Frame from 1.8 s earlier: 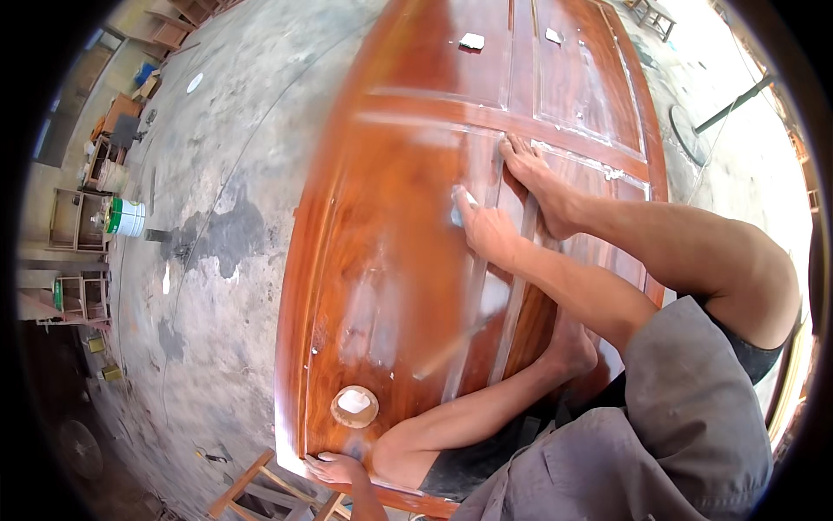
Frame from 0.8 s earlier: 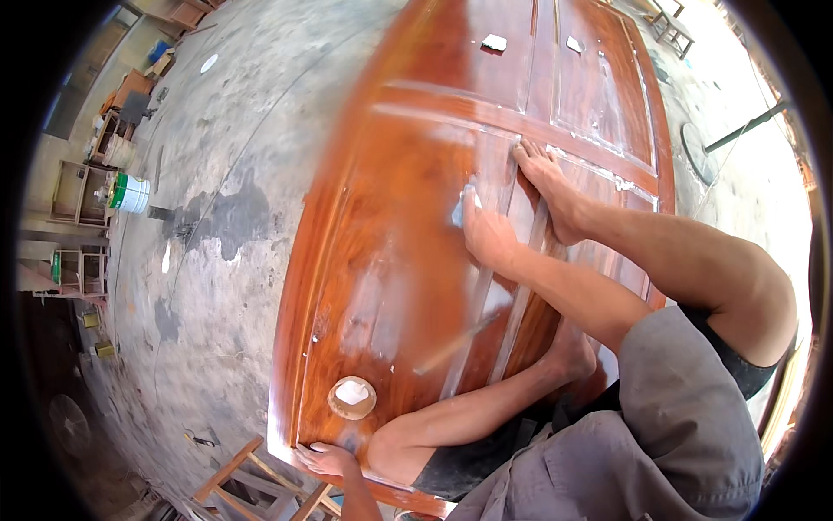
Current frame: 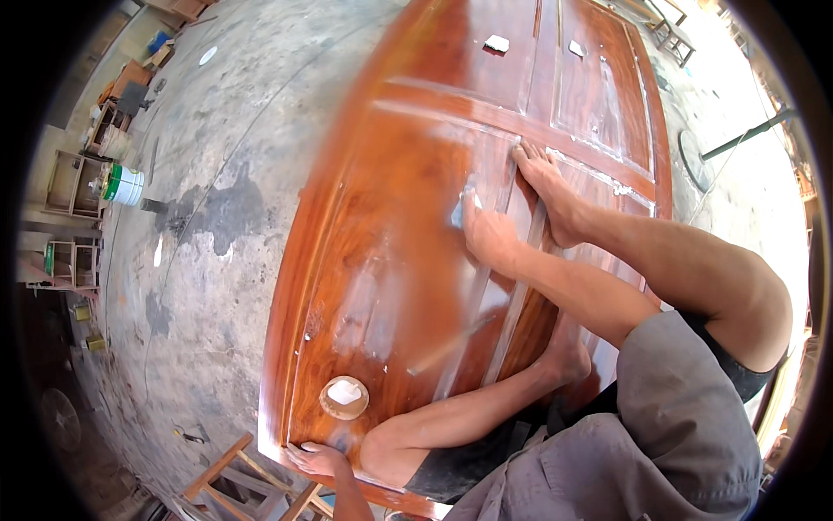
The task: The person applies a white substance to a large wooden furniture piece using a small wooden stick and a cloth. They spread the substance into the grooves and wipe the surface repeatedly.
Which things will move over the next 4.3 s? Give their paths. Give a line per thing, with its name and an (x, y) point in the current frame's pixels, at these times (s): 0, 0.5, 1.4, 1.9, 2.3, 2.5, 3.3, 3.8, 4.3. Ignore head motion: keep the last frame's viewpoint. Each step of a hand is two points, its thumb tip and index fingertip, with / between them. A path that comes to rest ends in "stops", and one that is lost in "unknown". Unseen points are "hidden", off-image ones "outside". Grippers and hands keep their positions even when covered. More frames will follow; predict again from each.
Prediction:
folded blue and white sanding cloth: (463, 204) (463, 201) (444, 200) (420, 206) (432, 174) (405, 247) (352, 271) (324, 332) (335, 290)
right hand: (478, 226)/(476, 192) (478, 221)/(475, 186) (462, 210)/(444, 176) (439, 216)/(433, 184) (443, 189)/(437, 158) (424, 254)/(403, 227) (367, 277)/(341, 270) (345, 333)/(319, 333) (352, 302)/(326, 294)

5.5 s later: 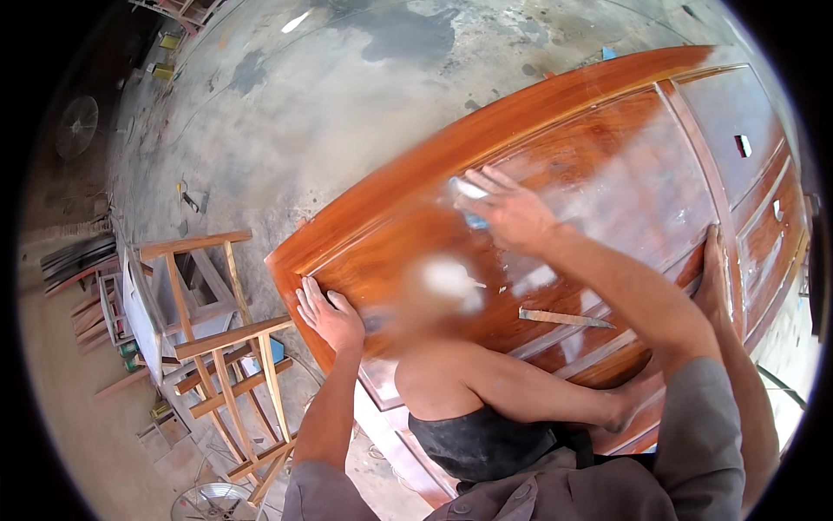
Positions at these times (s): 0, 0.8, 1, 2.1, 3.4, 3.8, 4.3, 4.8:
folded blue and white sanding cloth: (470, 201) (502, 184) (456, 213) (481, 204) (461, 201) (487, 192) (447, 210) (496, 188)
right hand: (496, 215)/(471, 192) (512, 210)/(486, 186) (474, 230)/(449, 209) (514, 211)/(478, 193) (495, 215)/(457, 191) (508, 200)/(471, 180) (478, 222)/(442, 205) (516, 207)/(491, 186)

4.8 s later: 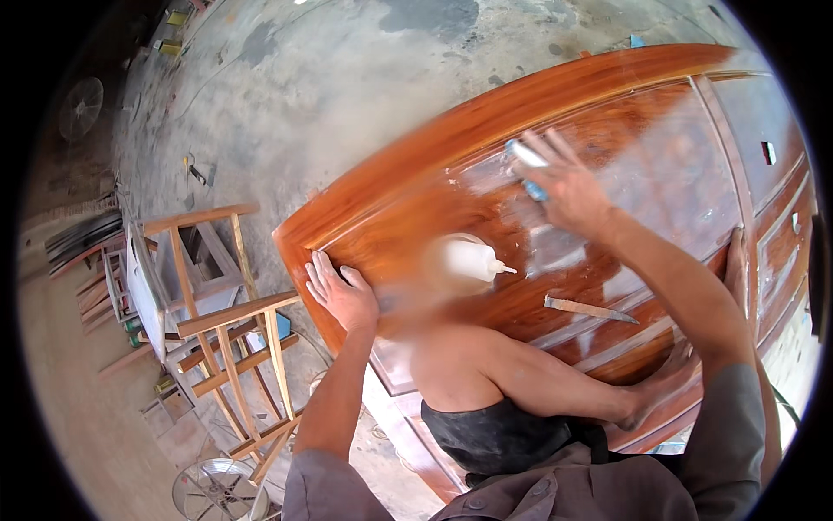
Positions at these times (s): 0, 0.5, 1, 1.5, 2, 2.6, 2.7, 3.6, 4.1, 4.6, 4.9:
folded blue and white sanding cloth: (526, 167) (508, 176) (508, 172) (519, 156) (518, 166) (611, 121) (555, 146) hidden hidden (589, 306) (599, 313)
wood-handled scraper blade: (590, 310) (590, 310) (590, 310) (590, 310) (590, 310) (590, 310) (590, 310) (551, 297) (571, 309) (590, 319) (598, 309)
small round brown bowl: (461, 264) (461, 264) (461, 264) (461, 264) (461, 264) (461, 264) (461, 264) (509, 243) (633, 196) (643, 197) (643, 197)
white plastic glue bottle: (474, 260) (474, 260) (474, 260) (474, 260) (474, 260) (474, 260) (474, 260) (517, 232) (644, 187) (650, 187) (650, 187)
right hand: (545, 189)/(520, 165) (524, 200)/(500, 176) (527, 197)/(499, 171) (540, 172)/(515, 149) (529, 200)/(514, 174) (610, 139)/(603, 109) (554, 177)/(545, 146) (571, 316)/(572, 305) (578, 303)/(580, 294) (589, 309)/(587, 296) (597, 312)/(590, 302)

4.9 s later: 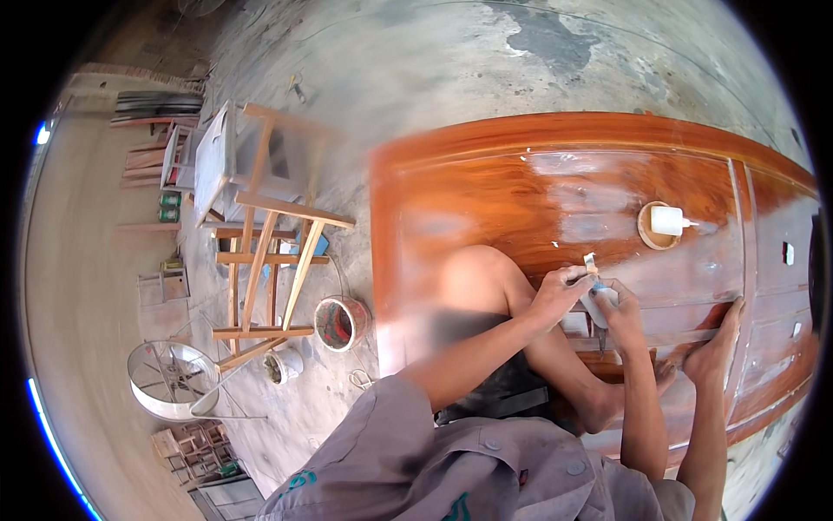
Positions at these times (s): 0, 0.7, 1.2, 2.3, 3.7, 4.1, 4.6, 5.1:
folded blue and white sanding cloth: (597, 300) (598, 280) (583, 281) (549, 278) (548, 291) (471, 230) (399, 250) (397, 211)
wood-handled scraper blade: (597, 297) (564, 310) (543, 304) (506, 269) (522, 282) (536, 256) (580, 214) (575, 212)
left hand: (592, 279)/(595, 275) (597, 271)/(594, 284) (577, 286)/(577, 286) (541, 262)/(543, 263) (522, 273)/(525, 263) (458, 234)/(462, 229) (413, 240)/(410, 240) (412, 209)/(410, 214)
right hand: (596, 298)/(593, 288) (604, 288)/(606, 264) (588, 292)/(586, 258) (580, 291)/(576, 268) (543, 313)/(559, 299) (541, 271)/(536, 250) (592, 230)/(591, 208) (588, 230)/(586, 208)

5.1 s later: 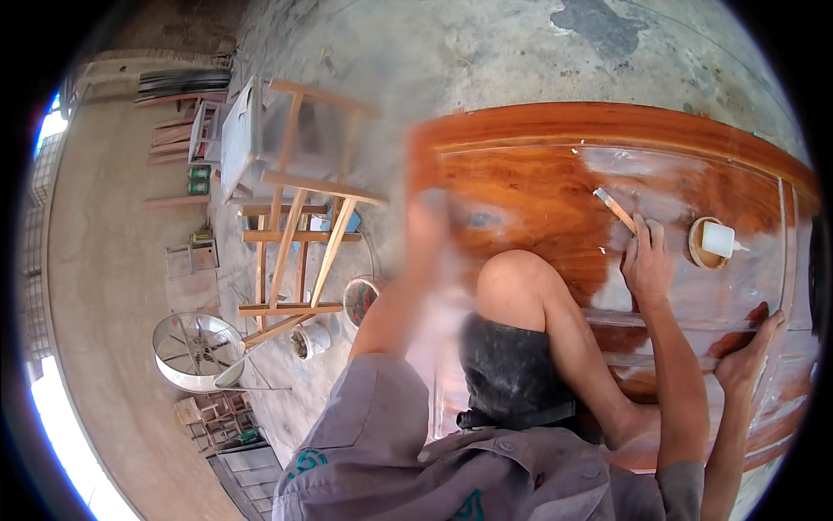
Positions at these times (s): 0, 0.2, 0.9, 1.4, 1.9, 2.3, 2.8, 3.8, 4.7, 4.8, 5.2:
folded blue and white sanding cloth: (436, 203) (445, 208) (434, 170) hidden hidden hidden hidden (550, 139) hidden hidden hidden
wood-handled scraper blade: (625, 218) (629, 220) (625, 220) (622, 220) (628, 223) (621, 220) (626, 241) (666, 306) (656, 305) stops
left hand: (452, 202)/(449, 207) (453, 189)/(450, 195) (448, 163)/(442, 166) (440, 255)/(432, 255) (449, 178)/(443, 183) (433, 161)/(427, 163) (543, 145)/(544, 140) (555, 140)/(562, 136) (530, 143)/(533, 139) (539, 148)/(540, 143) (557, 150)/(558, 146)
right hand: (637, 240)/(638, 216) (640, 242)/(643, 219) (638, 243)/(641, 218) (635, 243)/(637, 219) (640, 248)/(642, 224) (632, 248)/(635, 223) (636, 266)/(638, 241) (669, 325)/(673, 301) stops

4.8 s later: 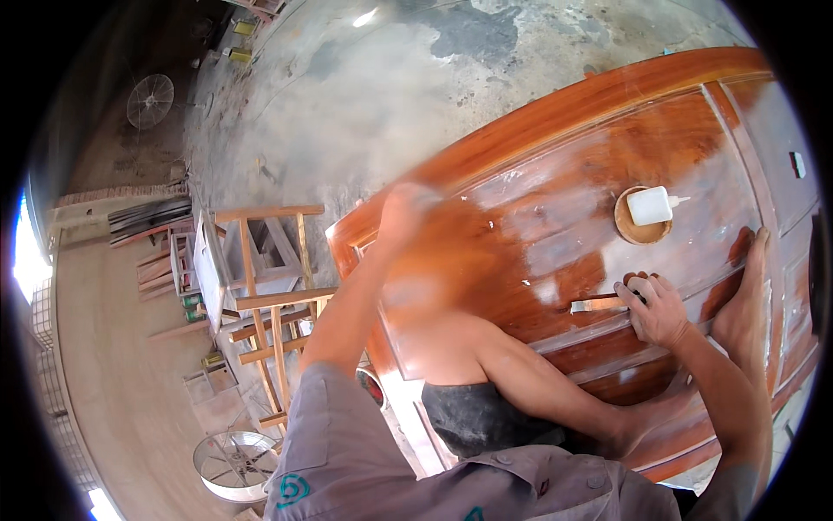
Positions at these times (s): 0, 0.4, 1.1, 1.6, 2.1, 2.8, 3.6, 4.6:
folded blue and white sanding cloth: hidden hidden (541, 142) (560, 138) (466, 179) (473, 280) (462, 199) (427, 211)
left hand: (434, 204)/(434, 198) (449, 198)/(450, 193) (540, 145)/(542, 139) (557, 140)/(558, 135) (472, 187)/(473, 184) (466, 267)/(464, 260) (365, 298)/(353, 301) (365, 299)/(363, 305)
right hand: (637, 308)/(622, 287) (636, 310)/(623, 288) (628, 310)/(616, 286) (630, 311)/(616, 289) (634, 305)/(618, 281) (483, 291)/(474, 268) (466, 202)/(457, 196) (429, 209)/(425, 208)

